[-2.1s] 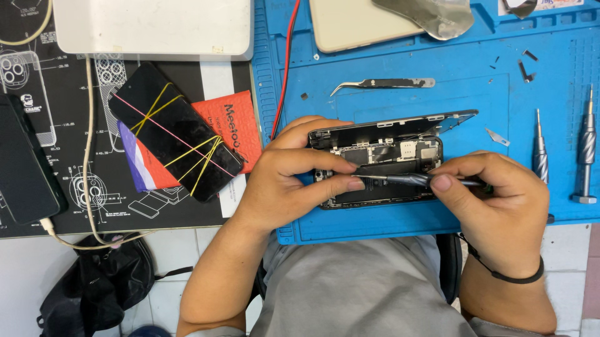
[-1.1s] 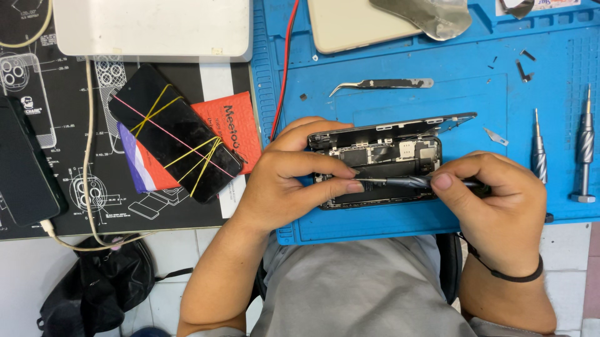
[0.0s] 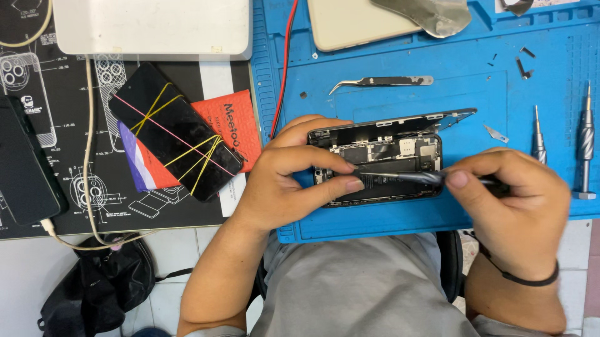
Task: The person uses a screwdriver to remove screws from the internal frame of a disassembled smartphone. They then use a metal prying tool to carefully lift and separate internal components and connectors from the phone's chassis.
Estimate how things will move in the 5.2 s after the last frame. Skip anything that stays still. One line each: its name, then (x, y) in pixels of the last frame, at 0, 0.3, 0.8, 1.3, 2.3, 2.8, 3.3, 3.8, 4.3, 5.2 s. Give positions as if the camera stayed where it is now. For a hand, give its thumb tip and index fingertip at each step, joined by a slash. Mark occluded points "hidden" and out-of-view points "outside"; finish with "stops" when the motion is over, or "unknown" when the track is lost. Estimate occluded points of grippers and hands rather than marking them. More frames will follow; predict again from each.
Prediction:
green-capped precision screwdriver: (437, 178) (478, 172) (352, 165) (338, 164) hidden hidden hidden hidden (400, 149) (451, 159)
opened smartphone with raised screen: (382, 165) (378, 165) (332, 177) (317, 183) (300, 190) (314, 187) (433, 115) (441, 113) (379, 165) (382, 161)
left hand: (354, 191)/(349, 167) (317, 184)/(340, 133) (278, 177)/(332, 136) (287, 175)/(330, 145) (280, 170)/(323, 145) (299, 168)/(328, 141) (274, 170)/(335, 135) (253, 164)/(334, 128) (344, 180)/(345, 152) (359, 184)/(356, 165)
right hand: (450, 175)/(458, 175) (476, 191)/(499, 161) (358, 178)/(362, 159) (346, 177)/(344, 156) (327, 173)/(342, 169) (349, 181)/(348, 174) (341, 177)/(353, 174) (355, 176)/(359, 171) (415, 163)/(423, 140) (457, 164)/(466, 146)

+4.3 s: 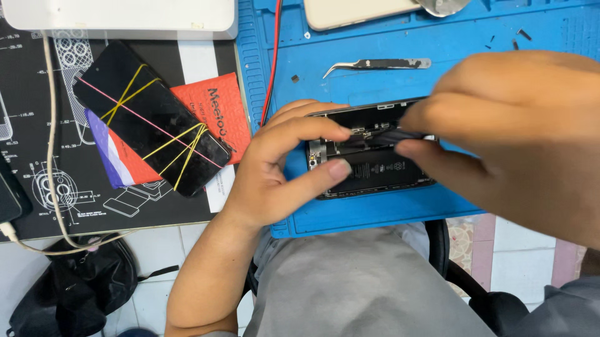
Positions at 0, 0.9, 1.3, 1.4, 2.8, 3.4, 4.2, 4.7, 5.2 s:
green-capped precision screwdriver: (398, 137) (451, 146) (447, 147) (446, 147) (442, 149) (463, 140) (282, 172) (262, 171) (264, 171)
opened smartphone with raised screen: (377, 154) (379, 150) (378, 151) (378, 151) (377, 152) (376, 149) (314, 174) (300, 176) (297, 179)
left hand: (341, 171)/(341, 141) (354, 175)/(352, 156) (354, 176)/(352, 157) (355, 176)/(353, 157) (355, 177)/(351, 158) (348, 180)/(350, 129) (278, 178)/(327, 135) (271, 176)/(321, 138) (274, 172)/(317, 140)
right hand: (414, 151)/(424, 126) (453, 152)/(461, 134) (450, 151)/(462, 133) (451, 152)/(463, 133) (443, 151)/(458, 133) (465, 151)/(486, 121) (351, 157)/(352, 140) (335, 155)/(332, 138) (338, 156)/(331, 137)

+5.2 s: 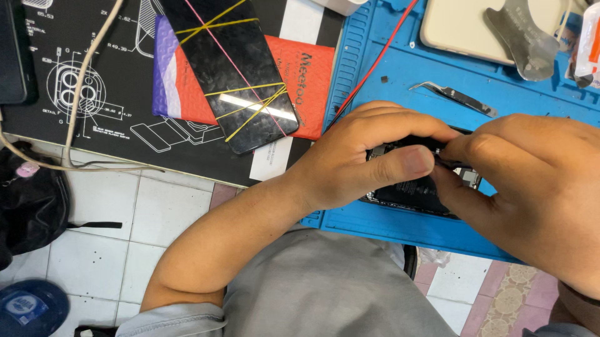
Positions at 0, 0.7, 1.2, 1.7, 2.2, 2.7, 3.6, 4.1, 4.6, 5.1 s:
green-capped precision screwdriver: (444, 161) hidden hidden hidden (480, 183) (543, 241) (498, 214) stops
opened smartphone with raised screen: (424, 180) (407, 180) (408, 183) (412, 189) (471, 176) (515, 179) (510, 184) (518, 184) (512, 189) (494, 193)
small flat metal connector bracket: (576, 123) (576, 123) (576, 123) (576, 123) (576, 123) (576, 123) hidden hidden (569, 184) (477, 214)
left hand: (425, 165)/(446, 149) (420, 154)/(443, 143) (421, 154)/(438, 138) (421, 155)/(439, 133) (434, 160)/(454, 139) (450, 182)/(451, 136) (457, 184)/(444, 138) (487, 191)/(454, 143) (488, 193)/(451, 147) (466, 197)/(451, 151)
right hand: (436, 172)/(452, 151) (416, 173)/(448, 166) (422, 182)/(437, 170) (457, 182)/(456, 167) (504, 212)/(523, 194) (547, 263)/(553, 264) (594, 143)/(599, 147) (598, 159)/(596, 148) (588, 194)/outside (492, 221)/(506, 216)

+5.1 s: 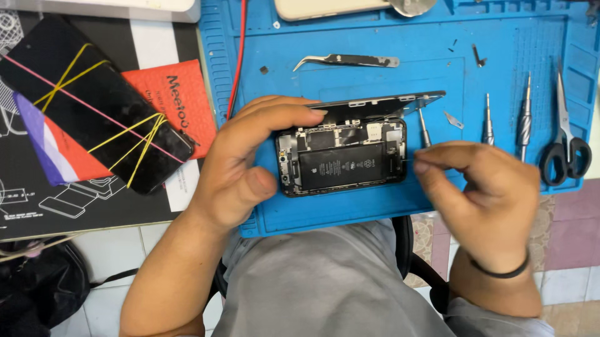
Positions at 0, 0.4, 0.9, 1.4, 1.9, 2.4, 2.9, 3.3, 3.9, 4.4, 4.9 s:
green-capped precision screwdriver: (427, 139) (427, 139) (427, 139) (427, 139) (427, 139) (427, 139) (427, 139) (427, 139) (439, 156) (521, 133) (516, 107)
opened smartphone with raised screen: (343, 152) (316, 152) (300, 149) (306, 147) (315, 145) (321, 147) (323, 145) (331, 143) (369, 136) (366, 138) (370, 135)
small flat metal connector bracket: (409, 160) (347, 136) (341, 136) (340, 132) (340, 132) (340, 132) (340, 131) (341, 131) hidden hidden hidden
left hand: (267, 180)/(316, 117) (264, 177)/(313, 115) (281, 178)/(306, 124) (270, 178)/(308, 122) (261, 179)/(312, 113) (260, 178)/(314, 119) (260, 177)/(315, 117) (263, 178)/(317, 115) (333, 191)/(333, 134) (326, 171)/(325, 145) (330, 174)/(327, 143)
right hand: (418, 163)/(427, 154) (350, 143)/(355, 152) (344, 161)/(338, 145) (324, 177)/(334, 140) (293, 204)/(342, 143) (301, 193)/(340, 139) (302, 194)/(340, 138) (300, 196)/(342, 138) (438, 183)/(459, 164) (529, 147)/(537, 134) (527, 118)/(538, 104)

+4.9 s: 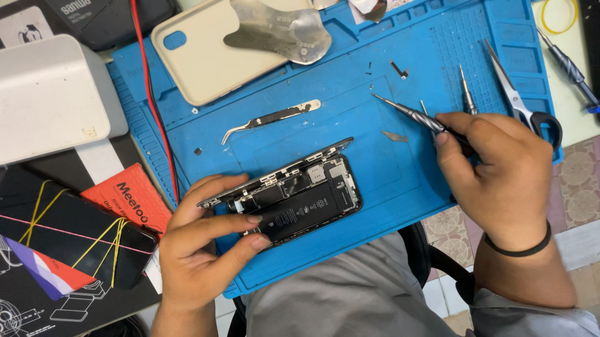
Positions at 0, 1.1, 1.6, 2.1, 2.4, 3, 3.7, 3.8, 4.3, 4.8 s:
green-capped precision screwdriver: (431, 124) (435, 150) (425, 164) (409, 201) (396, 201) (342, 212) stops
opened smartphone with raised screen: (296, 195) (295, 199) (295, 197) (290, 204) (282, 208) (278, 210) (280, 208) stops
right hand: (443, 133)/(447, 118) (450, 160)/(449, 145) (441, 173)/(443, 157) (425, 203)/(419, 187) (408, 206)/(407, 187) (355, 216)/(355, 199) stops

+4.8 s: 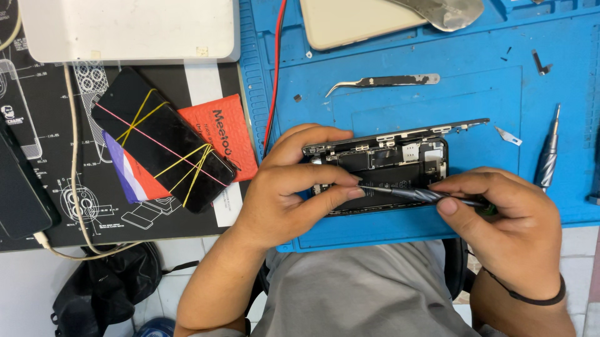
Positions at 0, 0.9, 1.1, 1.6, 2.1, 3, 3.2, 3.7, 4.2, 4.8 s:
left hand: (354, 199)/(352, 181) (355, 202)/(353, 185) (358, 205)/(351, 187) (357, 208)/(351, 187) (358, 209)/(352, 188) (356, 209)/(351, 189) (357, 209)/(351, 188) (358, 207)/(352, 186) (359, 209)/(351, 188) (360, 213)/(349, 181)

